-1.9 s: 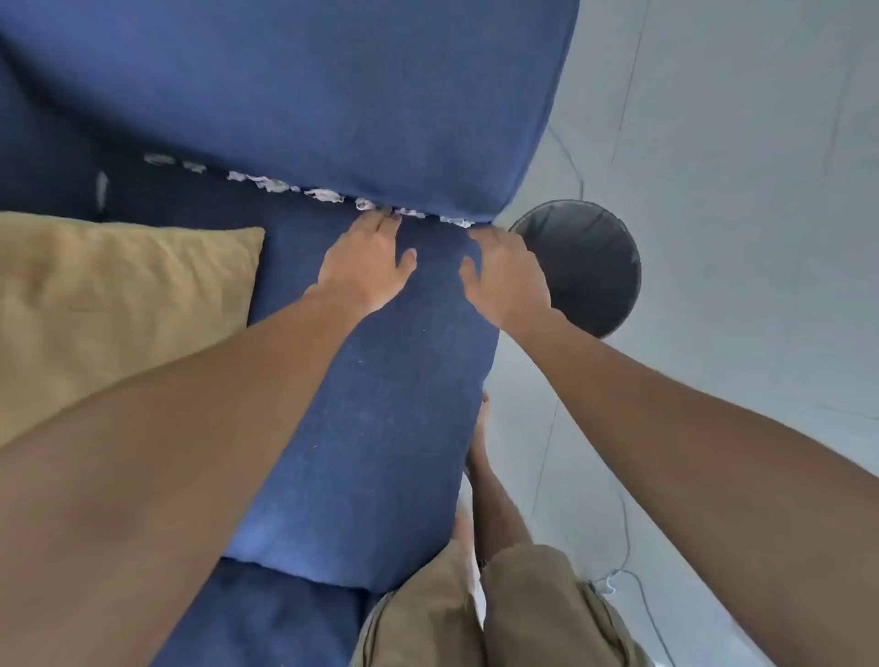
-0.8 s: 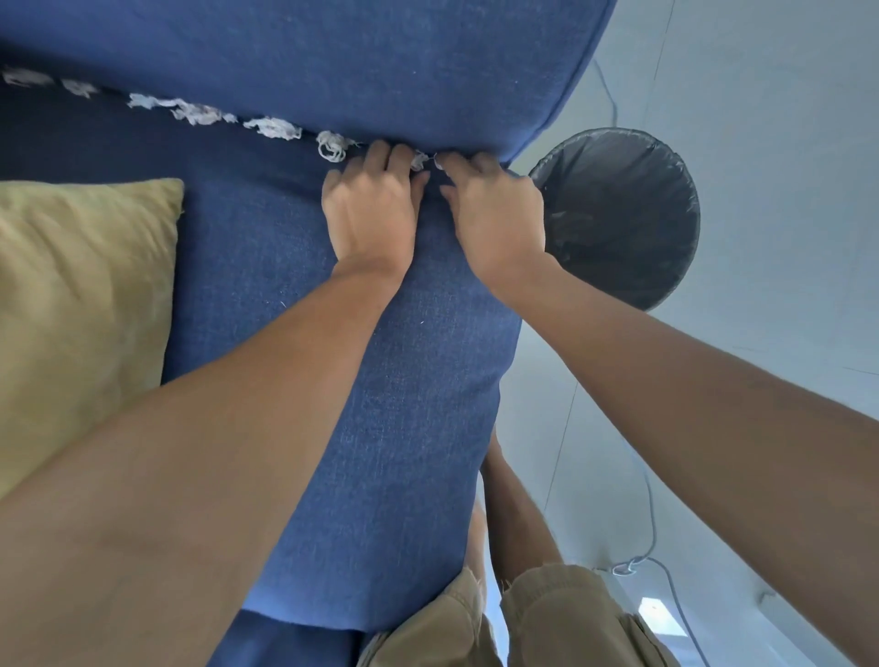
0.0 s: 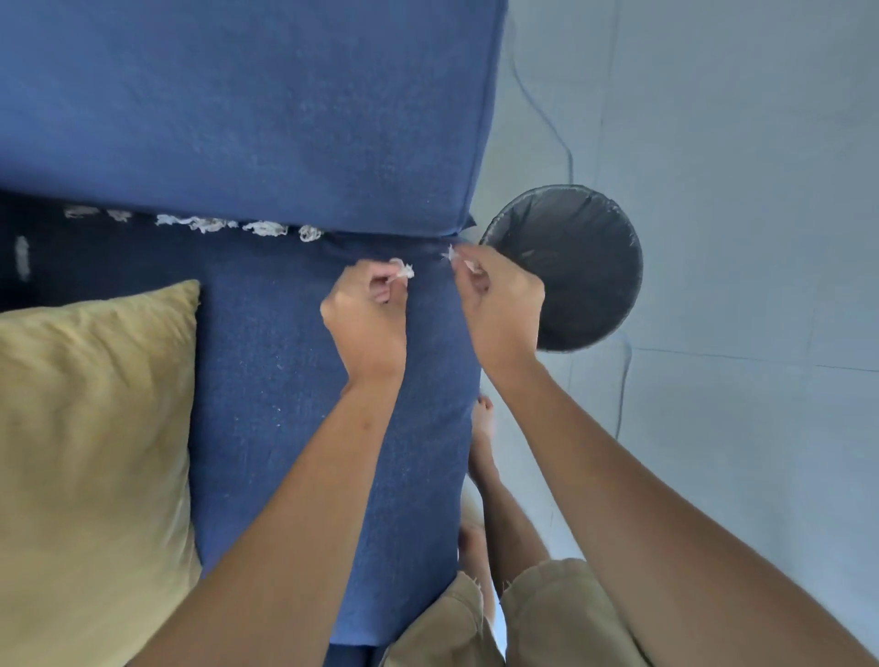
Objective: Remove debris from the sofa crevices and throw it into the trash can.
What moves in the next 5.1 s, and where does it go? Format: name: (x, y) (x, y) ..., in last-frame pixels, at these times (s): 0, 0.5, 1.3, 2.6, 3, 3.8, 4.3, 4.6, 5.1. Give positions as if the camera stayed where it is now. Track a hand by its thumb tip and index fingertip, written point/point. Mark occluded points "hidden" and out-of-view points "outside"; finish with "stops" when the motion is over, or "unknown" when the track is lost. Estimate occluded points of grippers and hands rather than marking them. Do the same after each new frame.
white paper scrap: (459, 259) (595, 292) hidden hidden hidden hidden hidden hidden hidden
white paper scrap: (400, 271) (568, 269) hidden hidden hidden hidden hidden hidden hidden
white paper scrap: (310, 232) (310, 232) (310, 232) (321, 239) (523, 258) hidden hidden hidden hidden
white paper scrap: (265, 228) (265, 228) (265, 228) (266, 262) (454, 275) (504, 276) hidden hidden hidden
left hand: (400, 279)/(399, 272) (564, 268)/(568, 268) (280, 258)/(264, 234) (271, 262)/(264, 254) (461, 278)/(451, 279) (523, 277)/(523, 265) (211, 260)/(183, 234) (160, 237)/(144, 218) (180, 242)/(154, 216)
right hand: (459, 259)/(458, 250) (606, 283)/(609, 278) (347, 271)/(350, 258) (325, 241)/(319, 239) (519, 261)/(523, 256) (586, 279)/(583, 270) (281, 262)/(284, 241) (206, 245)/(204, 212) (219, 251)/(190, 200)

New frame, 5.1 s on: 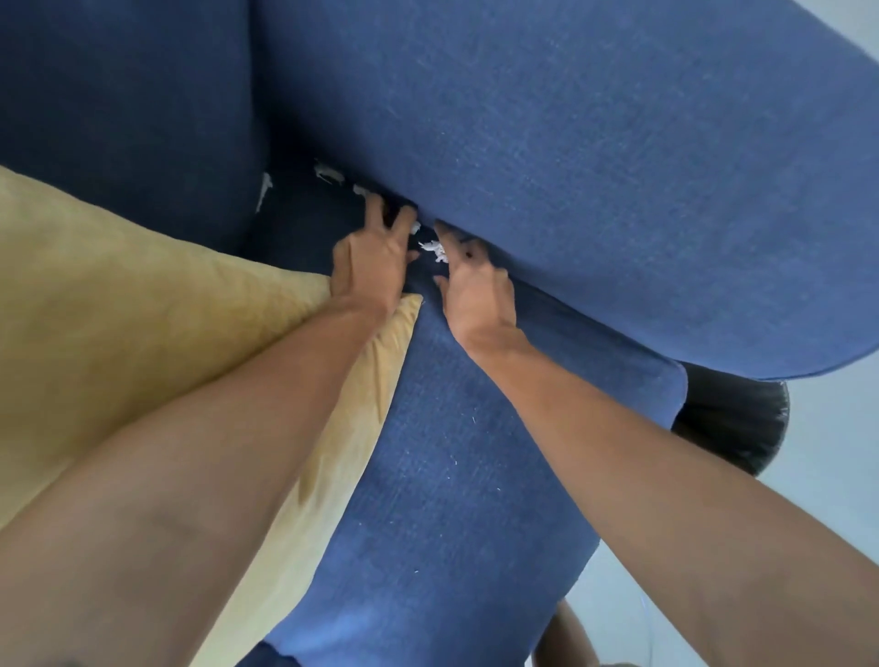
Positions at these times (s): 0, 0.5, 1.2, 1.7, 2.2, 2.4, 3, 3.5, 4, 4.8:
white paper scrap: (434, 250) (438, 262) (554, 328) (800, 476) (785, 469) hidden hidden hidden hidden hidden
white paper scrap: (413, 227) (421, 241) (475, 315) (755, 452) hidden hidden hidden hidden hidden hidden
white paper scrap: (361, 191) (361, 191) (361, 191) (361, 191) (361, 191) (361, 191) (361, 191) (361, 191) (362, 201) (362, 217)
white paper scrap: (328, 173) (328, 173) (328, 173) (328, 173) (328, 173) (328, 173) (328, 173) (328, 173) (339, 178) (349, 185)
left hand: (411, 251)/(400, 217) (414, 237)/(414, 231) (462, 310)/(472, 313) (744, 443)/(757, 454) (737, 436)/(727, 436) (652, 395)/(644, 392) (381, 218)/(357, 199) (326, 192)/(301, 154) (332, 200)/(330, 174) (331, 180)/(333, 176)
right hand: (443, 275)/(446, 220) (466, 286)/(452, 282) (567, 343)/(550, 333) (816, 486)/(808, 479) (813, 481)/(805, 463) (731, 439)/(724, 427) (434, 266)/(439, 235) (387, 227)/(361, 170) (377, 229)/(356, 180) (372, 221)/(372, 194)

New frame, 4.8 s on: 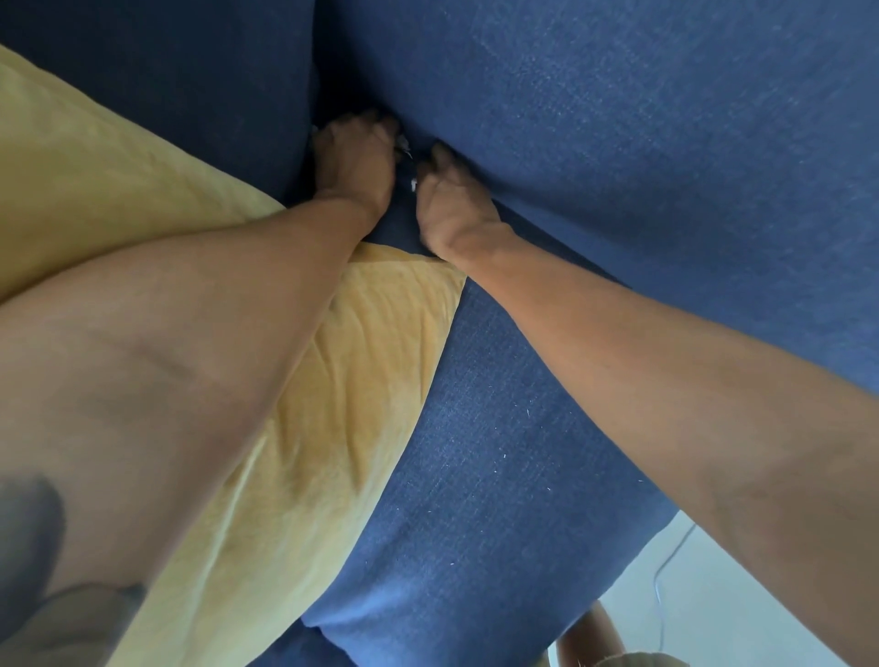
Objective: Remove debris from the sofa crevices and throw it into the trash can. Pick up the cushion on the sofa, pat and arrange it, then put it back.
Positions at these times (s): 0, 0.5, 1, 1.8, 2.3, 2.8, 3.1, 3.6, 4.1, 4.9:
yellow cushion: (137, 206) (137, 206) (137, 206) (137, 206) (137, 206) (137, 206) (137, 206) (137, 206) (137, 206) (176, 420)
white paper scrap: (415, 183) (418, 196) (464, 234) (846, 479) outside hidden hidden hidden hidden hidden
white paper scrap: (402, 146) hidden hidden (812, 463) outside hidden hidden hidden hidden hidden
left hand: (384, 139)/(385, 134) (383, 137)/(382, 140) (413, 194)/(425, 185) (810, 457)/(803, 455) outside outside outside unknown
right hand: (427, 188)/(427, 157) (440, 190)/(430, 173) (486, 233)/(488, 258) (847, 495)/(828, 479) outside outside outside unknown

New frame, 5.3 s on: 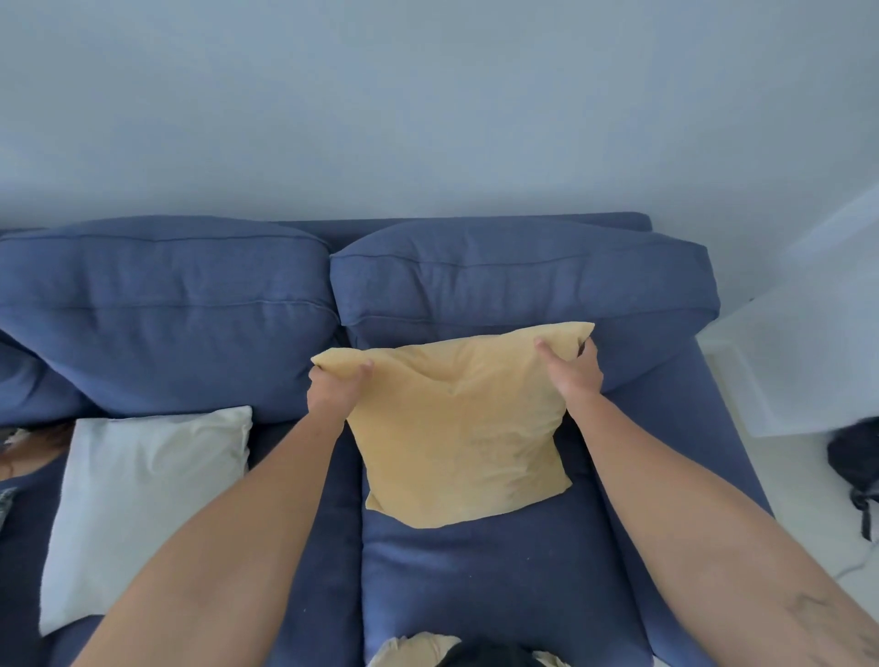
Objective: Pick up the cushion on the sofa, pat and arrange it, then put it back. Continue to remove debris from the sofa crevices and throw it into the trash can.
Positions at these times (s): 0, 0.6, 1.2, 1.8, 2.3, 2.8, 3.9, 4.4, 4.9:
yellow cushion: (460, 424) (454, 428) (317, 489) (230, 460) stops
white paper scrap: hidden hidden hidden hidden (386, 405) (386, 405) (388, 402) (407, 444) (552, 563)
white paper scrap: hidden hidden hidden hidden (410, 410) (410, 410) (410, 410) (445, 449) (596, 599)
left hand: (372, 362)/(322, 372) (358, 441)/(332, 447) (116, 654)/outside (189, 608)/(149, 599) (375, 515)/(353, 494) (393, 426)/(381, 412) (387, 399)/(387, 399) (407, 440)/(407, 436) (548, 556)/(546, 555)
right hand: (539, 338)/(587, 341) (545, 376)/(558, 378) (345, 439)/(368, 422) (339, 453)/(344, 436) (465, 478)/(469, 471) (426, 426)/(427, 413) (411, 406)/(412, 404) (441, 449)/(439, 445) (584, 591)/(583, 588)

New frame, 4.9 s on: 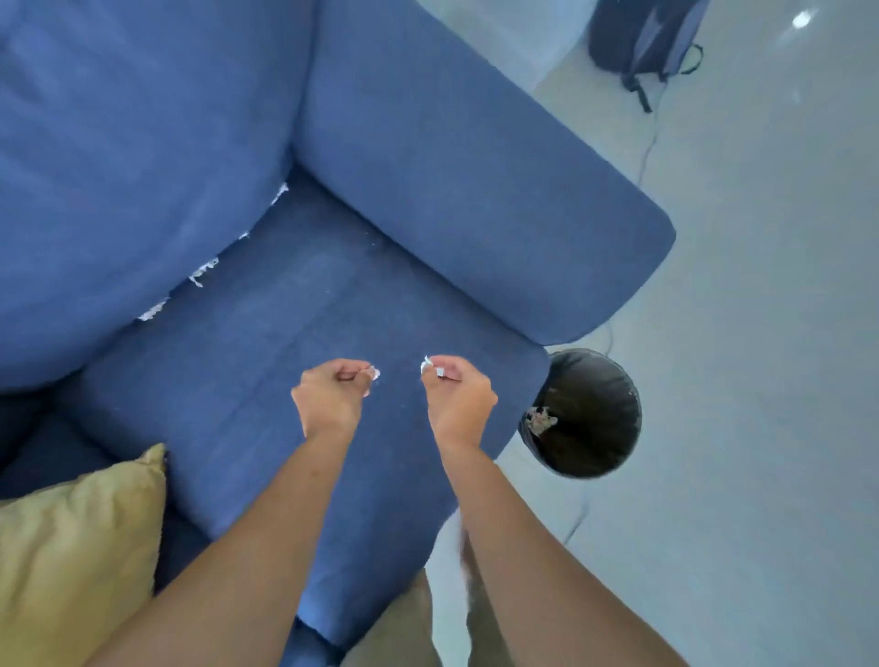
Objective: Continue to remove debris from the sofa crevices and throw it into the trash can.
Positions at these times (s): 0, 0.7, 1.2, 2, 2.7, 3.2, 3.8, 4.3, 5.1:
white paper scrap: (374, 373) (632, 444) hidden hidden hidden hidden hidden hidden hidden
white paper scrap: (152, 311) (152, 311) (152, 311) (152, 311) (163, 310) (170, 310) (194, 332) (297, 343) (675, 441)
white paper scrap: (203, 271) (203, 271) (203, 271) (203, 271) (208, 267) (201, 275) (237, 293) (374, 329) (707, 471)
left hand: (371, 368)/(370, 369) (620, 425)/(615, 433) (483, 381)/(475, 374) (172, 335)/(145, 334) (145, 319)/(141, 324) (170, 305)/(164, 310) (192, 333)/(189, 323) (303, 335)/(303, 333) (692, 444)/(666, 429)
right hand: (432, 365)/(430, 363) (660, 456)/(655, 449) (550, 378)/(541, 378) (210, 299)/(215, 271) (210, 264)/(220, 270) (185, 281)/(210, 274) (244, 301)/(241, 300) (373, 335)/(362, 333) (717, 454)/(710, 461)

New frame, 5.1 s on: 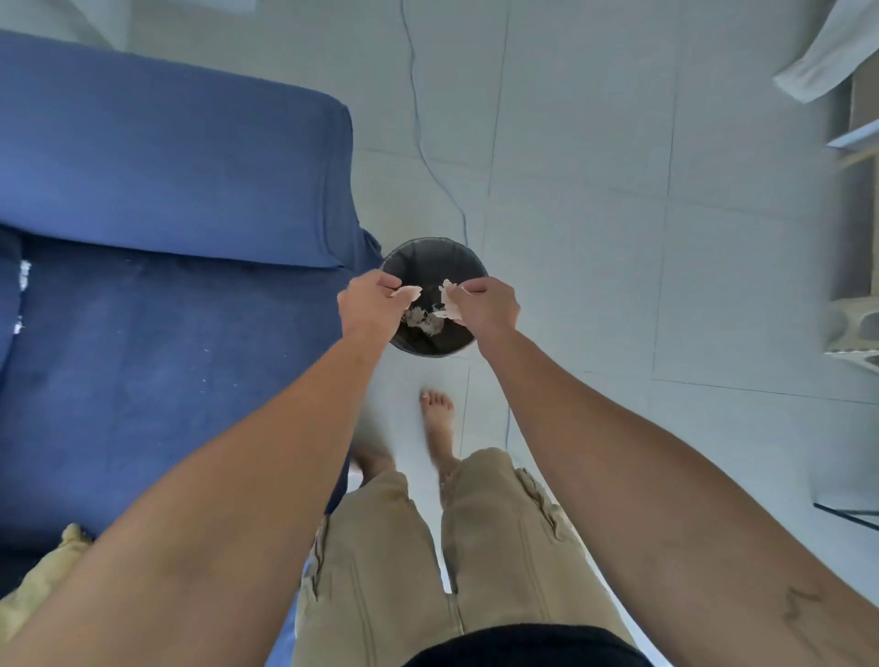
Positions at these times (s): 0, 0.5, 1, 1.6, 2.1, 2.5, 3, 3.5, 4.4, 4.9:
small white paper scrap: (18, 326) (18, 326) (18, 326) (18, 326) (18, 326) (30, 332) (24, 320) (44, 318) (56, 426) (219, 338)
white paper scrap: (25, 275) (25, 275) (25, 275) (25, 275) (25, 275) (31, 285) (45, 286) (50, 286) (114, 328) (318, 254)
left hand: (417, 286)/(402, 285) (368, 281)/(353, 281) (132, 339)/(116, 343) (49, 327)/(20, 343) (34, 314)/(23, 336) (48, 315)/(27, 326) (43, 314)/(34, 320) (43, 327)/(44, 321) (53, 431)/(57, 420) (216, 342)/(230, 334)
right hand: (446, 282)/(451, 289) (441, 257)/(431, 280) (162, 266)/(173, 287) (53, 289)/(49, 272) (23, 291)/(17, 264) (17, 292)/(15, 279) (41, 282)/(37, 281) (53, 283)/(53, 285) (100, 329)/(104, 336) (310, 258)/(316, 262)

